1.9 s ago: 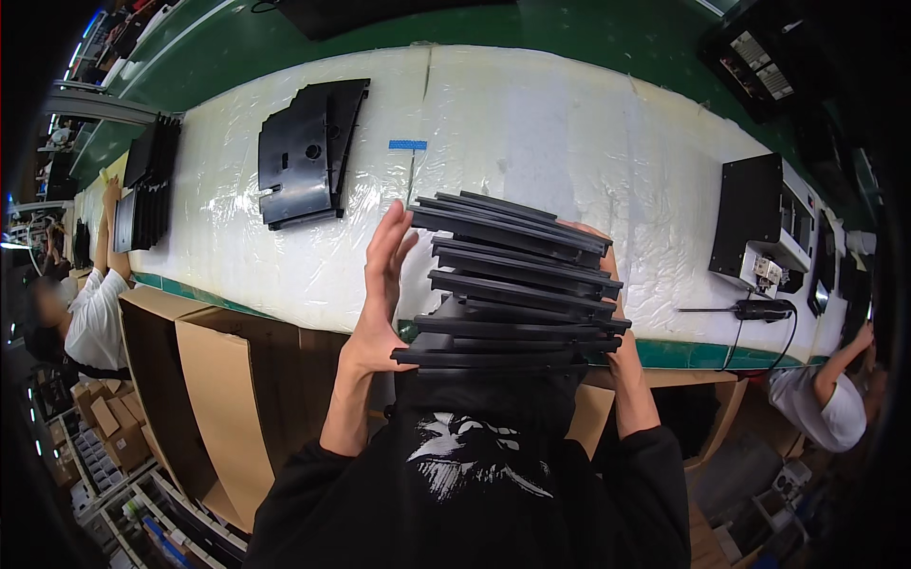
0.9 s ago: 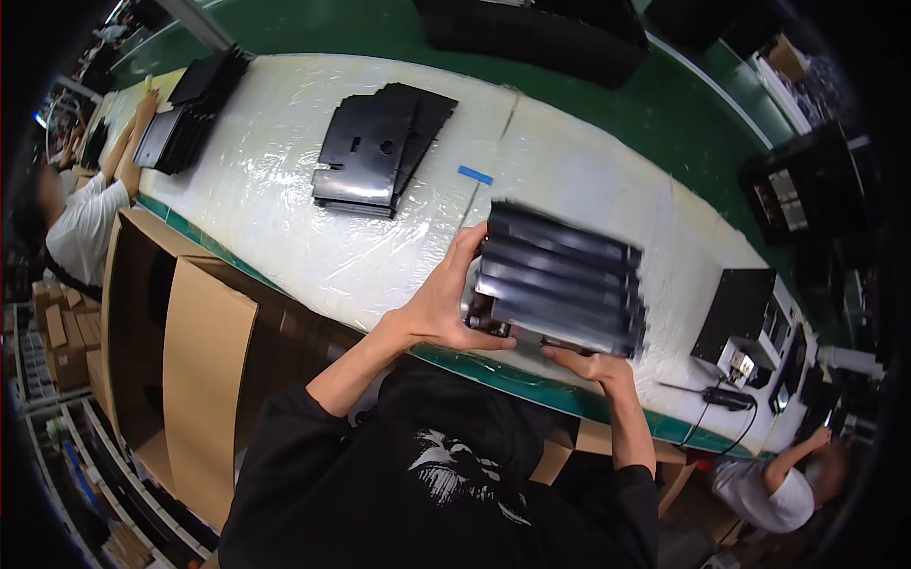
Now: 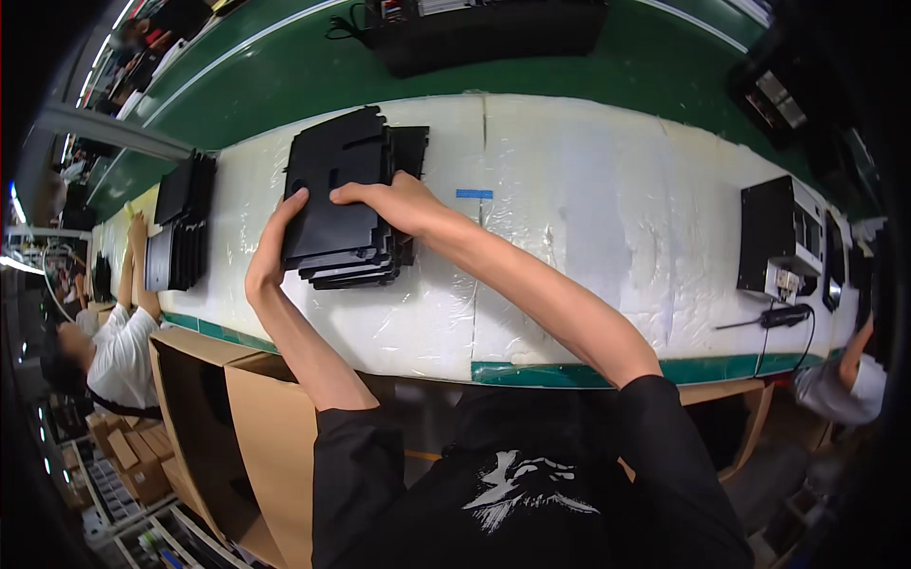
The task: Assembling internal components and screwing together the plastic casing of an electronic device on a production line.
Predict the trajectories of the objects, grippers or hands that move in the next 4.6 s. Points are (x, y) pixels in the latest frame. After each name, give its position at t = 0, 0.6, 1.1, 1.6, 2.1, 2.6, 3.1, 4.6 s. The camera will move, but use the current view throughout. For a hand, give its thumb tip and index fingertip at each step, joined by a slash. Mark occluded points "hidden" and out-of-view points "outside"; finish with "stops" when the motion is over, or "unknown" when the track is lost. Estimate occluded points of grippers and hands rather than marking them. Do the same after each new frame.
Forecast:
thick stack of black plastic panels: (339, 199) (361, 183) (363, 169) stops
left hand: (298, 190)/(312, 197) (322, 166)/(327, 178) (293, 176)/(283, 159) (644, 236)/(660, 230) (751, 386)/(771, 380) (766, 367)/(787, 369) stops
right hand: (343, 196)/(371, 198) (356, 184)/(406, 179) (513, 237)/(515, 208) (647, 343)/(657, 334) (649, 353)/(655, 354) (634, 438)/(629, 453) (623, 431)/(615, 461) (645, 427)/(642, 445)

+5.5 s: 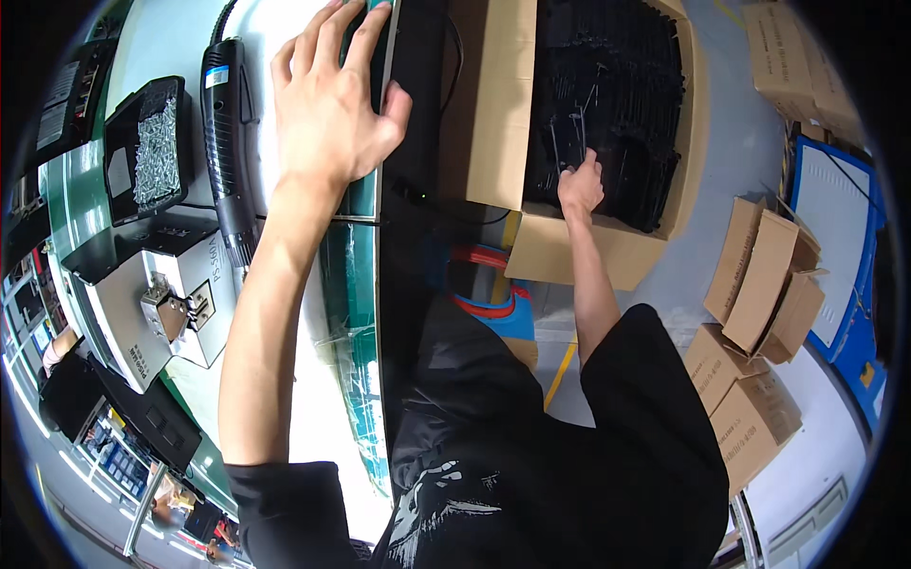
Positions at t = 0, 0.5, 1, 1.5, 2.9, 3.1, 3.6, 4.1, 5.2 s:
small stack of black plastic panels: (572, 154) (568, 154) (567, 156) (610, 175) outside outside (275, 543) outside outside
black device casing with heat sinks: (145, 415) (145, 415) (145, 415) (145, 415) (145, 415) (145, 415) (145, 415) (145, 415) (96, 335)
left hand: (393, 87)/(379, 4) (397, 82)/(407, 0) (397, 84)/(378, 6) (407, 63)/outside (299, 549)/(285, 530) (271, 558)/(267, 543) (274, 528)/(273, 522) (262, 545)/(248, 547) (126, 360)/(119, 366)
right hand: (572, 168)/(587, 153) (538, 139)/(559, 146) (535, 162)/(554, 152) (633, 211)/(637, 185) (307, 474)/(304, 463) (308, 459)/(307, 453) (318, 466)/(314, 461) (319, 463)/(317, 458) (258, 369)/(235, 355)

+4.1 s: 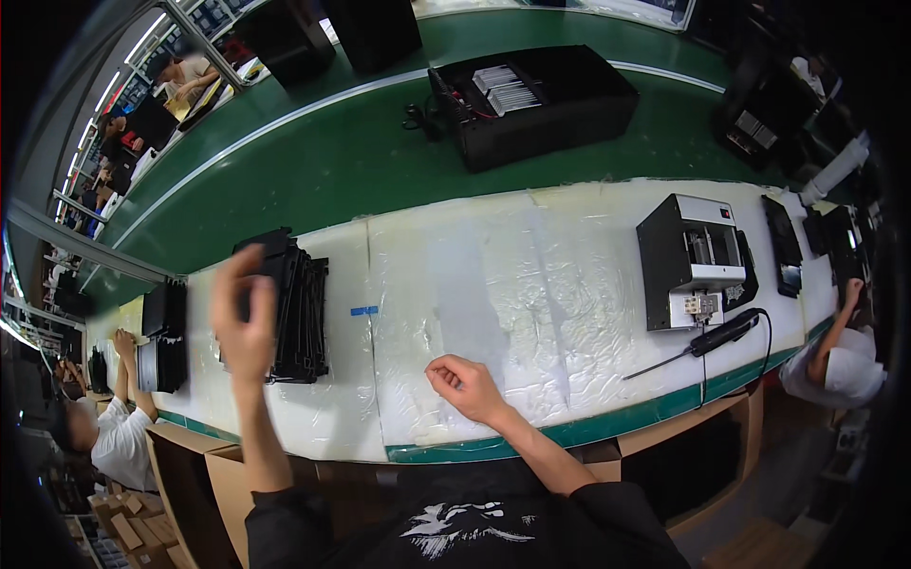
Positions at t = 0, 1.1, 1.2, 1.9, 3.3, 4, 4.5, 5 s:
black device casing with heat sinks: (534, 102) (558, 95) (561, 97) (589, 183) (475, 323) stops
black power cord: (420, 119) (420, 119) (420, 119) (420, 228) (485, 460) (594, 325) (648, 313) (715, 336)
left hand: (263, 281)/(252, 250) (521, 126)/(512, 110) (521, 127)/(512, 111) (559, 204)/(529, 187) (465, 482)/(467, 451) (487, 322)/(507, 316) (558, 443)/(563, 365) (577, 418)/(576, 391)
right hand: (432, 377)/(432, 373) (573, 321)/(592, 303) (573, 322)/(592, 304) (579, 322)/(603, 299) (560, 309)/(554, 265) (545, 376)/(533, 410) (671, 357)/(623, 404) (692, 325)/(668, 257)

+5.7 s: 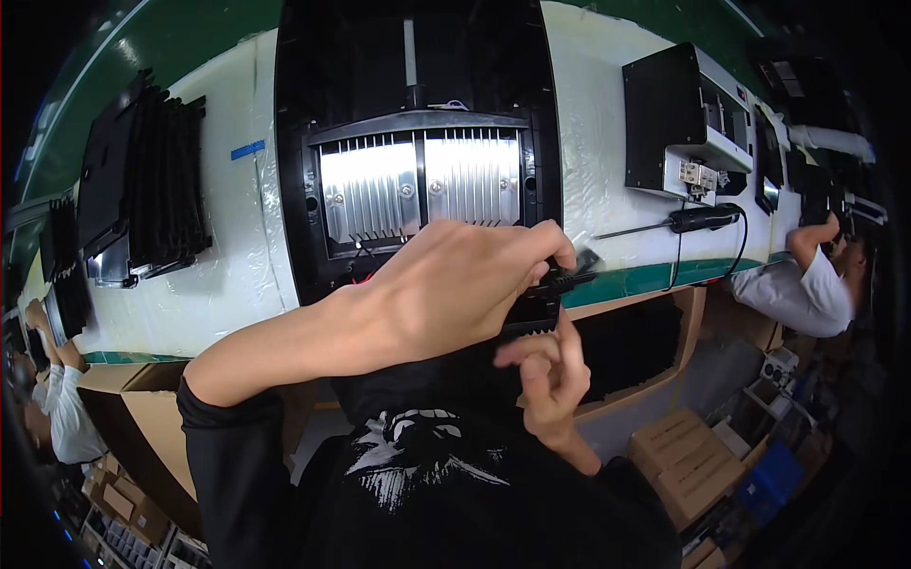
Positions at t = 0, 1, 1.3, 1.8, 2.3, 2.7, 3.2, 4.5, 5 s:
black device casing with heat sinks: (416, 149) (416, 149) (416, 149) (416, 149) (417, 161) (422, 171) (434, 164) (428, 177) (428, 177)
black power cord: (572, 277) (573, 290) (578, 292) (548, 292) (564, 295) stops
single black plastic panel: hidden hidden hidden hidden hidden hidden hidden (444, 89) (427, 82)
left hand: (526, 272)/(551, 254) (511, 305)/(509, 292) (505, 302)/(498, 294) (503, 294)/(497, 287) (321, 200)/(276, 112) (339, 281)/(276, 166) (135, 161)/(66, 137) (282, 147)/(280, 80) (287, 141)/(282, 111)
right hand: (551, 348)/(552, 308) (565, 292)/(594, 320) (558, 297)/(591, 321) (554, 291)/(581, 300) (567, 238)/(573, 167) (543, 252)/(560, 182) (555, 253)/(561, 201) (574, 158)/(620, 92) (526, 105)/(591, 5)

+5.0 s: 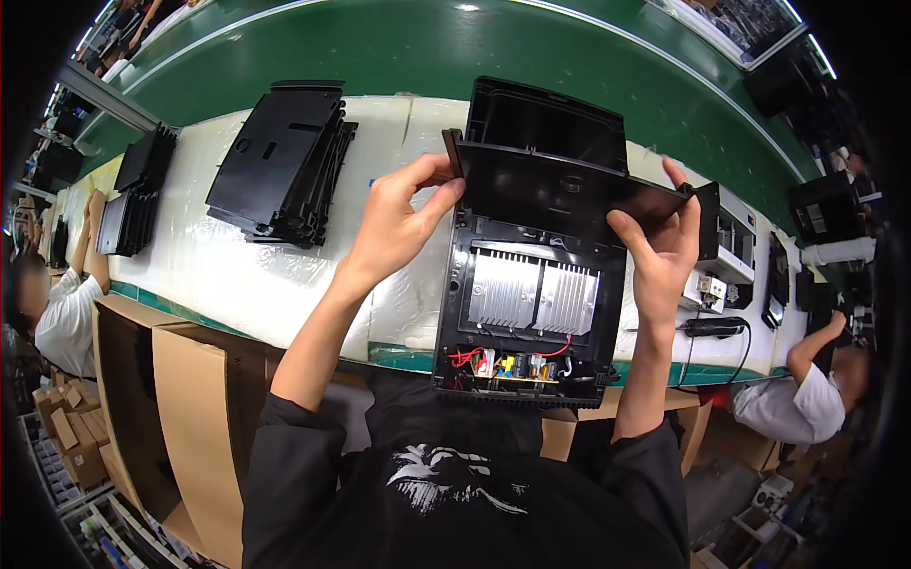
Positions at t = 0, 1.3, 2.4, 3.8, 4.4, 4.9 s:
single black plastic panel: (565, 188) (548, 222) (561, 228) (557, 218) stops
black electric screwdriver: (713, 327) (713, 327) (713, 327) (797, 399) (808, 253) (818, 360)
left hand: (463, 188)/(463, 167) (448, 201)/(451, 171) (544, 229)/(541, 223) (471, 238)/(495, 219) (434, 302)/(453, 250) (454, 294)/(459, 296)
right hand: (615, 216)/(661, 162) (592, 240)/(656, 194) (666, 260)/(688, 243) (813, 461)/(817, 384) (846, 231)/(835, 222) (867, 373)/(850, 333)

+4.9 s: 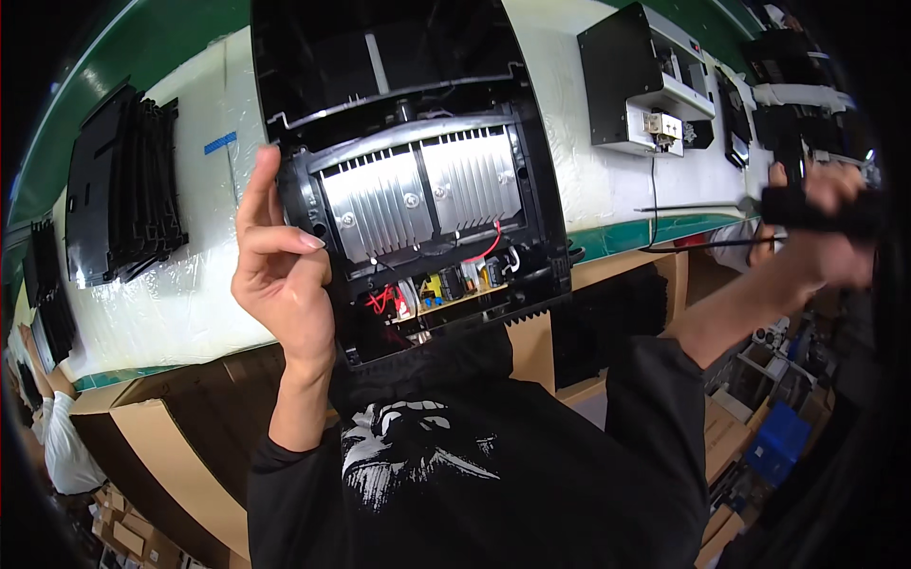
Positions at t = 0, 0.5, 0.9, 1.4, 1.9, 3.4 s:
black device casing with heat sinks: (406, 154) (415, 136) (415, 133) (410, 141) (411, 143) (413, 134)
black electric screwdriver: (818, 211) (802, 378) (730, 352) (724, 360) (715, 343) (769, 73)
left hand: (316, 239)/(313, 244) (325, 201)/(335, 206) (319, 203)/(325, 207) (322, 208)/(323, 223) (314, 210)/(309, 223) (320, 210)/(326, 213)

